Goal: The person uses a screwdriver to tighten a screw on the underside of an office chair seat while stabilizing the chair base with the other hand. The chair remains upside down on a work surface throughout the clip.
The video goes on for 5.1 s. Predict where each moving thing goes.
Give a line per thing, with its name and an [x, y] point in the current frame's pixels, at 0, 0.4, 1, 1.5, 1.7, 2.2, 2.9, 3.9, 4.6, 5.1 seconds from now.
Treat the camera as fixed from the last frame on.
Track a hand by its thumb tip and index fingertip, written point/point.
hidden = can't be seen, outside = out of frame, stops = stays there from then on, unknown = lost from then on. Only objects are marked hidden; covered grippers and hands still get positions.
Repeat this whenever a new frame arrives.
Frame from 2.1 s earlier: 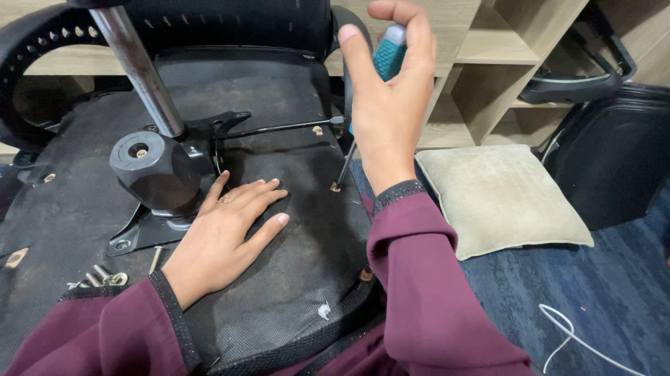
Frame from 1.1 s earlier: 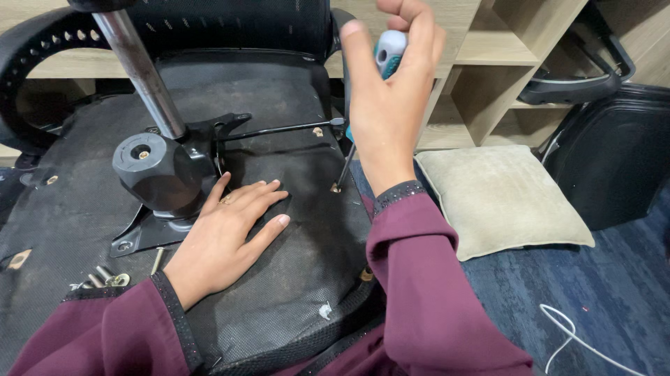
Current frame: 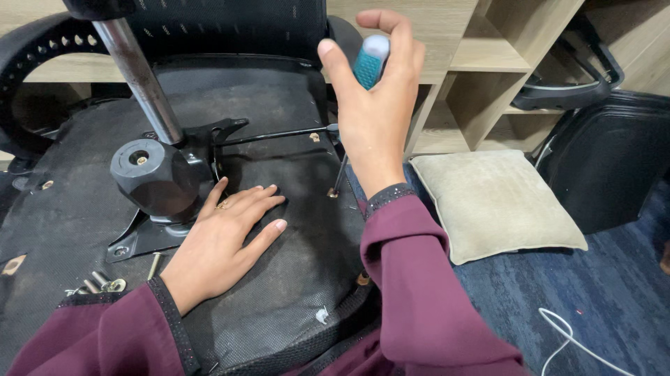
teal and grey screwdriver: [366, 73] [342, 102] [349, 97] [346, 98] [348, 102] [342, 99] [346, 103] [344, 98] [323, 96] [342, 35]
right hand: [333, 53]/[366, 24] [333, 49]/[350, 24] [365, 29]/[362, 9] [361, 38]/[358, 11] [341, 40]/[371, 25] [338, 39]/[349, 12] [337, 48]/[365, 23] [353, 33]/[346, 12] [318, 49]/[316, 27] [329, 35]/[323, 17]

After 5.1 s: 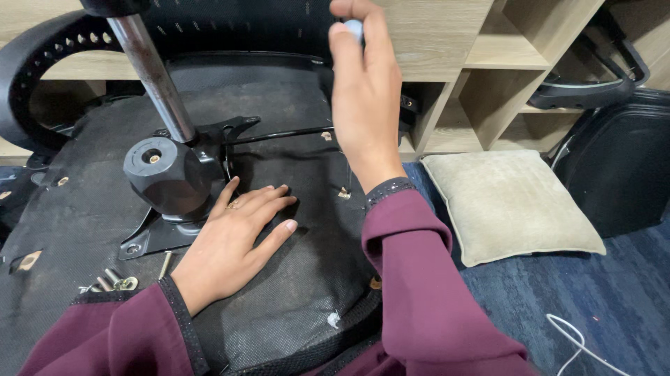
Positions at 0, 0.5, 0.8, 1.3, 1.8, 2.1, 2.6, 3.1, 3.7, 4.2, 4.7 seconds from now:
teal and grey screwdriver: [354, 33] [365, 58] [342, 93] [348, 96] [354, 94] [365, 65] [344, 81] [345, 82] [357, 77] [353, 72] [371, 67]
right hand: [341, 34]/[335, 15] [336, 30]/[358, 24] [335, 27]/[339, 17] [352, 39]/[350, 11] [368, 38]/[350, 5] [334, 41]/[361, 23] [355, 51]/[343, 22] [350, 51]/[346, 18] [367, 45]/[369, 13] [362, 43]/[353, 19] [346, 44]/[360, 17]

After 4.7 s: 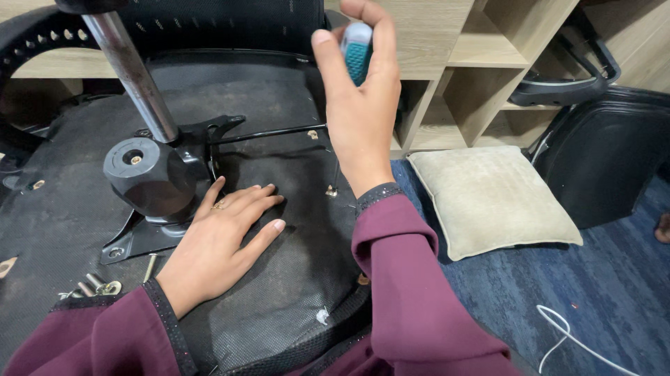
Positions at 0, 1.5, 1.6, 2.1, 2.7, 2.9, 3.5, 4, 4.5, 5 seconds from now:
teal and grey screwdriver: [356, 65] [337, 96] [336, 96] [336, 96] [331, 100] [365, 60] [336, 93] [338, 94] [340, 93] [365, 58]
right hand: [330, 42]/[344, 15] [348, 44]/[344, 12] [343, 40]/[347, 11] [340, 29]/[350, 14] [329, 36]/[353, 16] [342, 41]/[364, 21] [341, 39]/[351, 12] [349, 38]/[345, 12] [343, 38]/[356, 9] [333, 40]/[349, 13]

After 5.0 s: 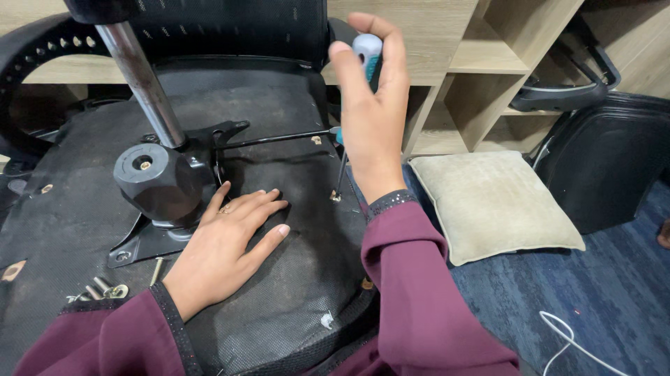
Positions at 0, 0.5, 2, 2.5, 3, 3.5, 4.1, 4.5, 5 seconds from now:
teal and grey screwdriver: [370, 67] [363, 73] [348, 99] [347, 101] [373, 77] [353, 80] [348, 96] [341, 107] [346, 105]
right hand: [339, 50]/[354, 23] [324, 51]/[352, 41] [360, 51]/[348, 14] [354, 55]/[348, 20] [346, 51]/[358, 45] [322, 54]/[347, 36] [322, 56]/[367, 43] [343, 50]/[364, 27] [360, 52]/[367, 23]

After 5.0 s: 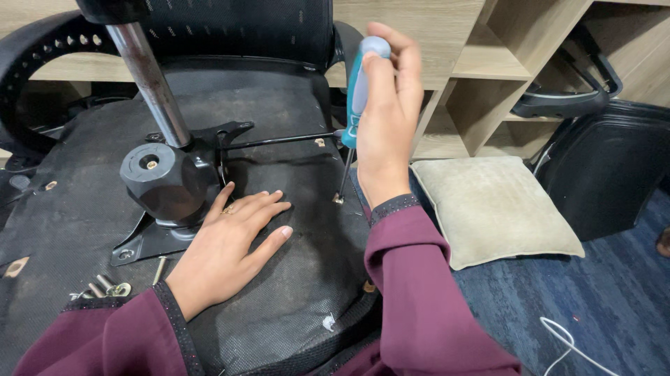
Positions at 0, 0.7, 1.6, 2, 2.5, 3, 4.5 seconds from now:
teal and grey screwdriver: [354, 109] [349, 106] [349, 104] [355, 89] [354, 100] [345, 106] [343, 107]
right hand: [369, 56]/[376, 28] [358, 52]/[378, 35] [374, 53]/[355, 32] [334, 55]/[363, 28] [339, 52]/[376, 38] [347, 54]/[360, 24] [340, 46]/[342, 27]

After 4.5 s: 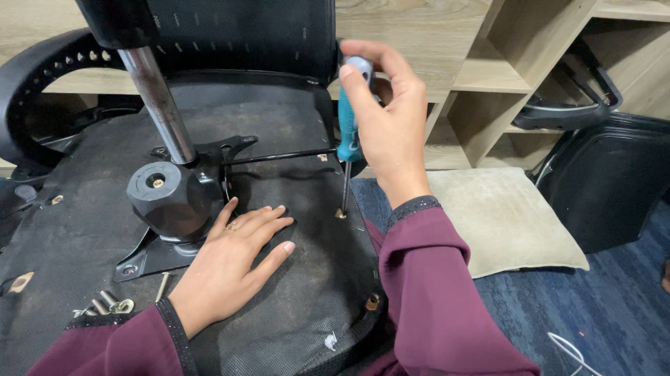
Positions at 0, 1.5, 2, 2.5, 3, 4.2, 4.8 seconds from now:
teal and grey screwdriver: [348, 125] [362, 125] [360, 126] [362, 131] [361, 132] [355, 123] [352, 126]
right hand: [344, 67]/[346, 50] [380, 79]/[362, 51] [367, 76]/[371, 49] [355, 70]/[381, 54] [360, 71]/[372, 53] [354, 73]/[374, 45] [352, 79]/[376, 54]

